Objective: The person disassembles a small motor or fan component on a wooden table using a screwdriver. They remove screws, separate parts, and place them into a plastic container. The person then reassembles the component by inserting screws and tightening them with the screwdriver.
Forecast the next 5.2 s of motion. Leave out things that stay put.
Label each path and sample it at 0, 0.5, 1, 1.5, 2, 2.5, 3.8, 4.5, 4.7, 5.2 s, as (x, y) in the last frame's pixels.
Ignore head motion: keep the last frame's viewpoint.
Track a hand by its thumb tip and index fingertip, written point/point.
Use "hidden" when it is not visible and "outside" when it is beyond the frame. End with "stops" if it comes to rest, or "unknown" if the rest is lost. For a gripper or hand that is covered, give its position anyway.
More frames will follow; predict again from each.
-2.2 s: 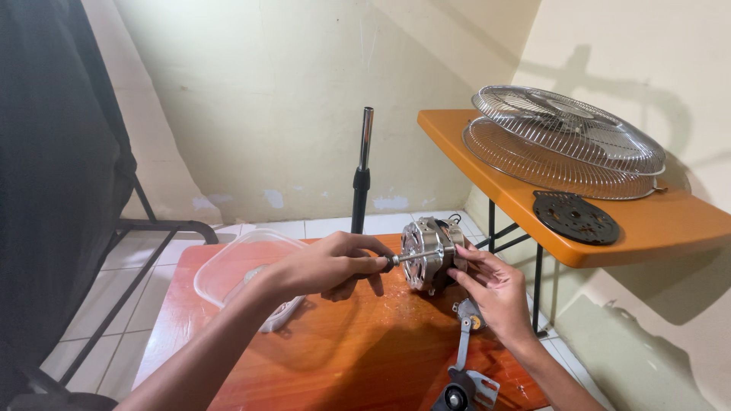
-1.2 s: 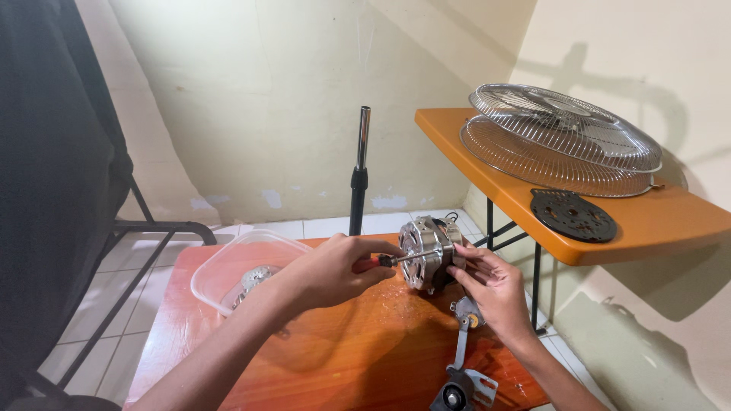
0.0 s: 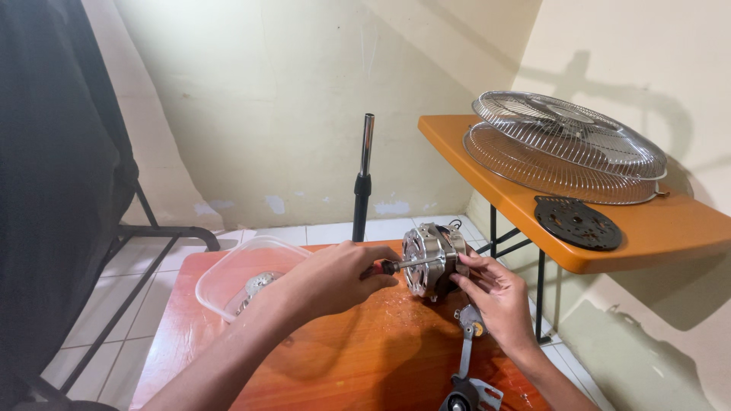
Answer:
red and black screwdriver: (389, 267) (393, 266) (398, 267) (389, 268) (386, 266) (389, 268) (398, 267) (407, 265) (409, 265) (390, 269)
left hand: (396, 282)/(396, 265) (391, 276)/(384, 270) (389, 280)/(405, 262) (388, 283)/(408, 263) (386, 279)/(402, 260) (389, 281)/(403, 261) (389, 282)/(407, 262) (385, 281)/(414, 259) (386, 281)/(410, 261) (388, 277)/(397, 266)

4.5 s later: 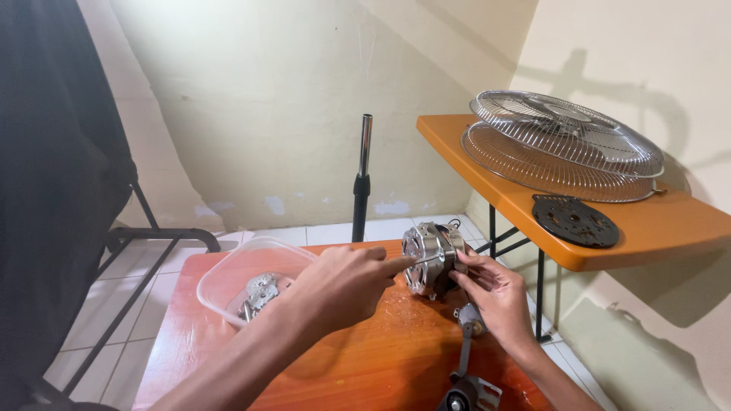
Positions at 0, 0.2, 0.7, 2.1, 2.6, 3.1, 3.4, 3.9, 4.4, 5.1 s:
red and black screwdriver: (405, 265) (407, 265) (388, 269) (391, 268) (379, 244) (398, 236) (408, 249) (388, 273) stops
left hand: (383, 281)/(412, 259) (384, 281)/(408, 260) (386, 277)/(395, 266) (389, 284)/(405, 265) (383, 252)/(373, 250) (410, 252)/(398, 238) (415, 261)/(417, 239) (387, 284)/(404, 266) (386, 286)/(403, 267) (387, 289)/(402, 271)
right hand: (459, 277)/(457, 256) (458, 278)/(457, 256) (455, 279)/(454, 258) (455, 276)/(453, 257) (415, 281)/(464, 228) (437, 286)/(461, 225) (429, 289)/(463, 246) (442, 291)/(461, 259) (449, 283)/(457, 261) (450, 282)/(459, 262)

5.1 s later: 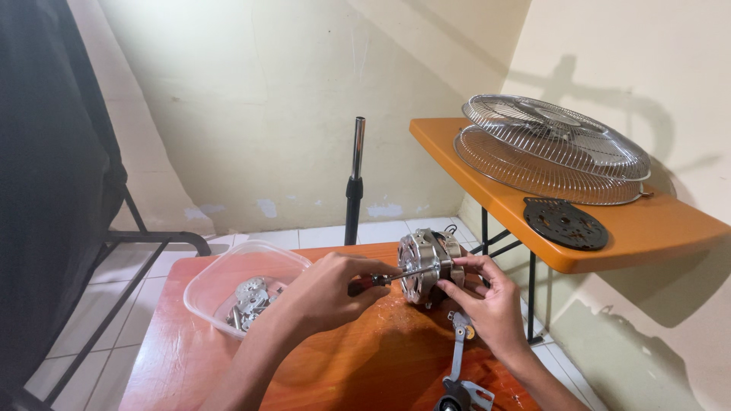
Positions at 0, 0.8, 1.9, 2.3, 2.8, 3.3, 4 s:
red and black screwdriver: (382, 280) (382, 277) (393, 277) (396, 281) (399, 279) (402, 277) (394, 257)
left hand: (381, 292)/(396, 275) (381, 290)/(393, 270) (384, 288)/(403, 269) (400, 291)/(416, 269) (402, 291)/(416, 266) (397, 289)/(417, 270) (407, 302)/(394, 257)
right hand: (444, 285)/(453, 265) (445, 285)/(453, 268) (435, 296)/(454, 257) (422, 299)/(457, 258) (435, 300)/(459, 263) (462, 273)/(462, 270) (458, 305)/(454, 240)

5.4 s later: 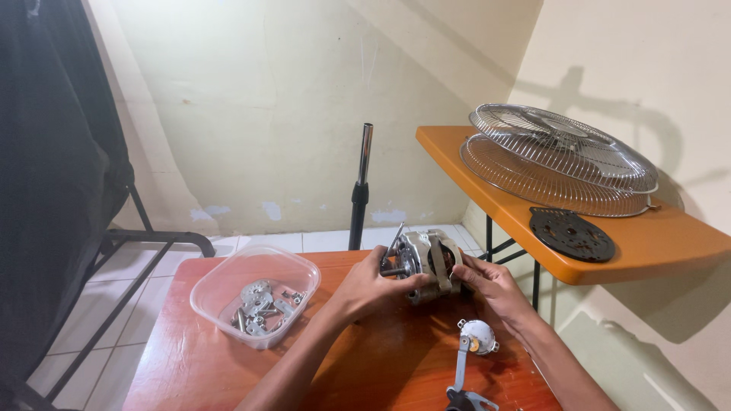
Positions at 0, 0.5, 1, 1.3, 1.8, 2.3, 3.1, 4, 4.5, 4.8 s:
red and black screwdriver: (389, 249) (394, 245) (401, 246) (390, 250) (335, 239) (231, 243) (278, 255) (278, 259) stops
metal fan motor: (429, 266) (430, 266) (431, 273) (432, 275) (418, 280) stops
clear plastic container: (255, 296) (255, 296) (255, 296) (255, 296) (255, 296) (277, 293) (324, 290) (316, 293) (310, 291) (308, 285)
gray metal bracket plate: (258, 298) (258, 298) (258, 298) (258, 298) (258, 298) (258, 298) (314, 286) (323, 287) stops
left hand: (423, 281)/(394, 257) (428, 293)/(399, 248) (418, 319)/(405, 240) (423, 303)/(401, 238) (351, 254)/(348, 239) (255, 260)/(239, 236) (297, 262)/(290, 247) (298, 266)/(291, 249) (296, 265)/(288, 249) (291, 264)/(284, 251)
right hand: (458, 270)/(450, 257) (460, 281)/(450, 257) (450, 314)/(455, 241) (446, 314)/(452, 242) (372, 276)/(365, 240) (325, 272)/(312, 262) (346, 297)/(328, 291) (331, 279)/(316, 272) (355, 289)/(348, 291) (348, 291)/(346, 292)

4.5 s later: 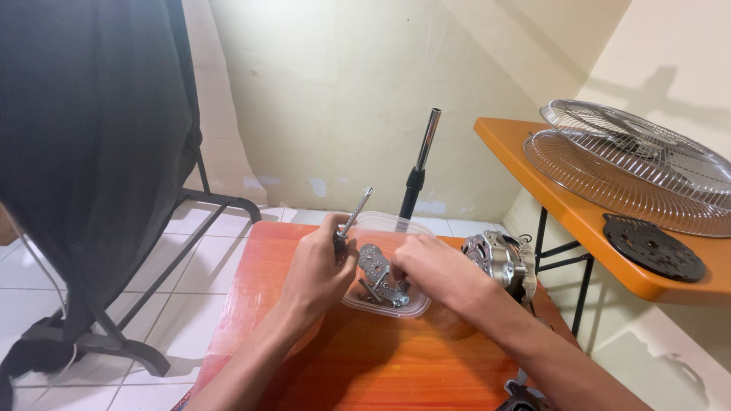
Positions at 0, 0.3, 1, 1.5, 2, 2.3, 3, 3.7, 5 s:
red and black screwdriver: (342, 234) (339, 235) (334, 198) (404, 232) (397, 262) stops
metal fan motor: (500, 265) (500, 265) (500, 265) (500, 265) (500, 265) (500, 265) (500, 265) (500, 265) (513, 278)
long silver screw: hidden hidden (401, 252) (468, 262) (486, 266) (510, 246) (496, 255) hidden (510, 245)
left hand: (355, 242)/(349, 225) (351, 240)/(344, 227) (342, 205)/(339, 179) (403, 242)/(397, 233) (448, 257)/(449, 236) (510, 255)/(506, 243) (495, 256)/(488, 252) (481, 269)/(474, 260) (496, 246)/(498, 240)
right hand: (407, 274)/(400, 275) (399, 275)/(396, 276) (402, 254)/(393, 242) (477, 265)/(466, 251) (498, 273)/(493, 252) (524, 254)/(521, 236) (532, 263)/(526, 246) (543, 307)/(533, 290) (510, 286)/(510, 247)

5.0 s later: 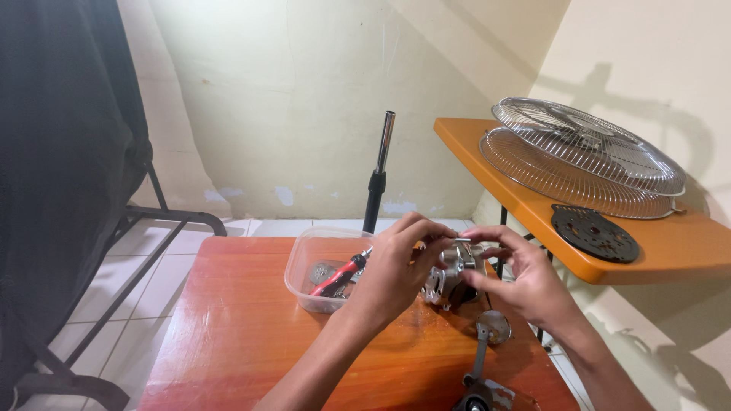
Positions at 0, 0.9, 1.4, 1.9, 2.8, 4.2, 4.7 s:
metal fan motor: (453, 272) (457, 262) (456, 248) (464, 271) (456, 272) stops
long silver screw: (459, 240) (451, 254) (457, 249) (458, 248) (448, 273) (460, 283) (458, 284)
left hand: (447, 242)/(449, 236) (437, 258)/(435, 253) (445, 250)/(444, 242) (448, 246)/(445, 247) (437, 277)/(435, 270) (448, 295)/(443, 285) (447, 291)/(440, 284)
right hand: (467, 279)/(465, 242) (462, 272)/(465, 221) (461, 237)/(480, 210) (461, 237)/(470, 227) (463, 237)/(465, 229) (477, 287)/(471, 258) (474, 291)/(468, 253)

